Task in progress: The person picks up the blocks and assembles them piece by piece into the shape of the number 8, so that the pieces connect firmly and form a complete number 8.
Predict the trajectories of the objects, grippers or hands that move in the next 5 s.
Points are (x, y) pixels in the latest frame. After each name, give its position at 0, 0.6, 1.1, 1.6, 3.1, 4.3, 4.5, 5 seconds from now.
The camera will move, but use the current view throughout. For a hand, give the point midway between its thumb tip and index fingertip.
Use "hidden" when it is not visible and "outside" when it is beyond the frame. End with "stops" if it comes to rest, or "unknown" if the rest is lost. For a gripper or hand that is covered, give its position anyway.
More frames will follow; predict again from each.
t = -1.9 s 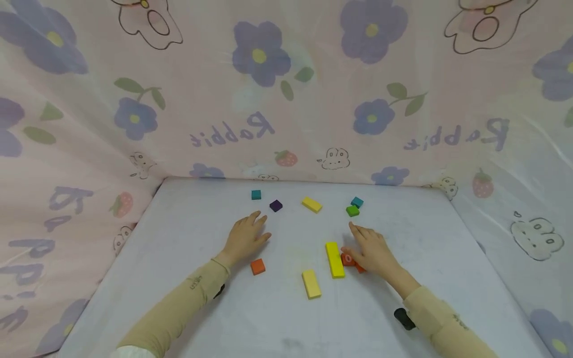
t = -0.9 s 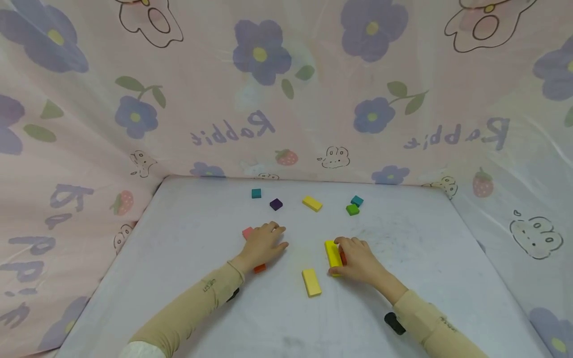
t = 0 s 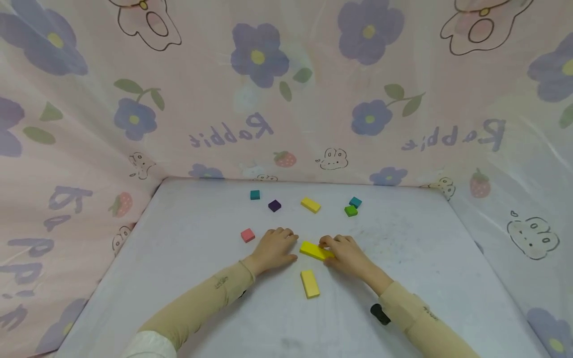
long bright yellow block: (316, 252) (316, 252) (314, 249) (311, 242) (310, 230) stops
orange block with white ring marking: (345, 259) (345, 259) (345, 259) (345, 259) (345, 259) (345, 257) (345, 257) (342, 241)
left hand: (300, 249) (303, 252) (300, 251) (298, 241) (300, 231) stops
right hand: (325, 255) (329, 253) (332, 253) (328, 246) (325, 234) (352, 260) (353, 258) (348, 243)

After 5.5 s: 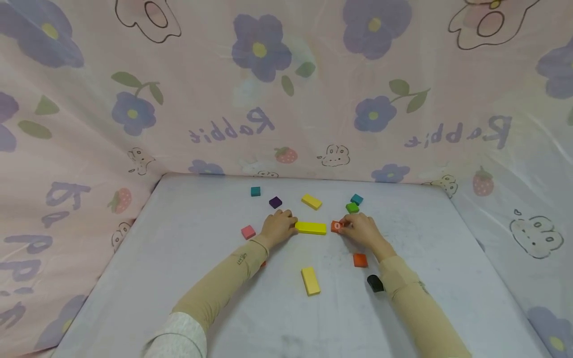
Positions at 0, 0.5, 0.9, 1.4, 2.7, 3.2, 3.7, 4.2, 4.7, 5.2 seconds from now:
plain orange square block: (360, 261) (360, 261) (360, 261) (360, 261) (360, 260) (358, 258) (343, 247) (335, 241) stops
right hand: (342, 229) (337, 223) (336, 223) (336, 222) (368, 262) (366, 261) (351, 250) (341, 243) stops

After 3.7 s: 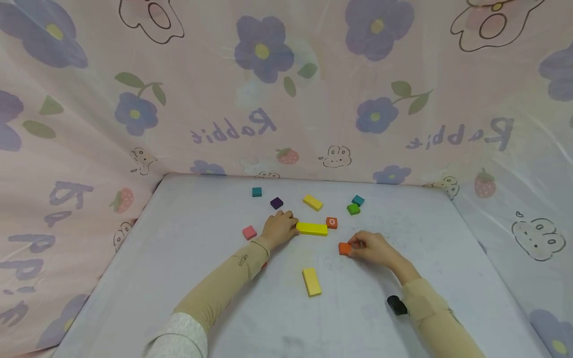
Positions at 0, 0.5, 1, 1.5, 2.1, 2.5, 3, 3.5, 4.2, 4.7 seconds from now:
plain orange square block: (345, 249) (336, 243) stops
dark purple square block: (277, 203) (277, 203) (277, 203) (277, 203) (277, 203) (277, 203) (278, 203) (278, 203) (285, 211) (289, 217)
left hand: (301, 228) (301, 228) (301, 229) (301, 229) (296, 227) (281, 207) (276, 204) (276, 205) (283, 212) (289, 217)
right hand: (352, 251) (342, 244) stops

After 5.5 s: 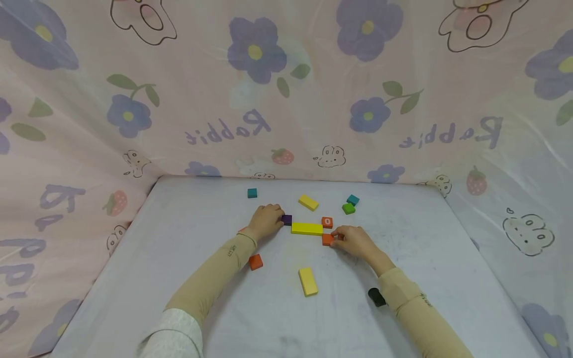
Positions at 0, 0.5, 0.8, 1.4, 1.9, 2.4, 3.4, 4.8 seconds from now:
plain orange square block: (256, 262) (256, 262) (256, 262) (256, 262) (256, 262) (255, 262) (260, 258) (285, 237)
left hand: (286, 220) (286, 221) (285, 221) (277, 226) (262, 253) (253, 267) (256, 263) (283, 239)

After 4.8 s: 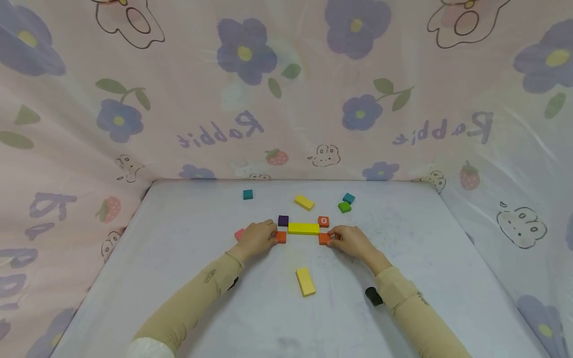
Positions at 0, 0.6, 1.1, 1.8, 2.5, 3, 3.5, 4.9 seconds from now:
right hand: (330, 241) (331, 241) (331, 241) (331, 241) (333, 237) (343, 219) (348, 206) (348, 206)

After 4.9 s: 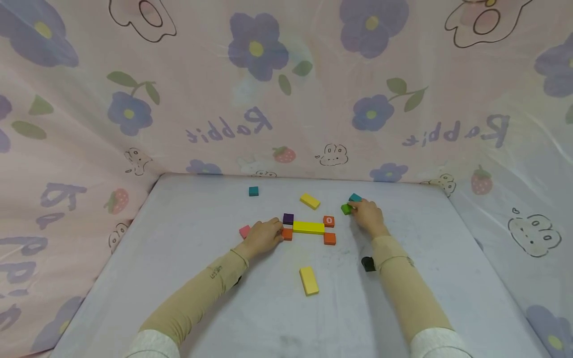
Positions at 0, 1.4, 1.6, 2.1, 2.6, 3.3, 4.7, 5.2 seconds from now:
green square block: (346, 209) (325, 210) stops
left hand: (285, 238) (285, 237) (285, 237) (285, 237) (285, 237) (282, 236) (245, 234) (247, 232)
right hand: (354, 207) (330, 209) stops

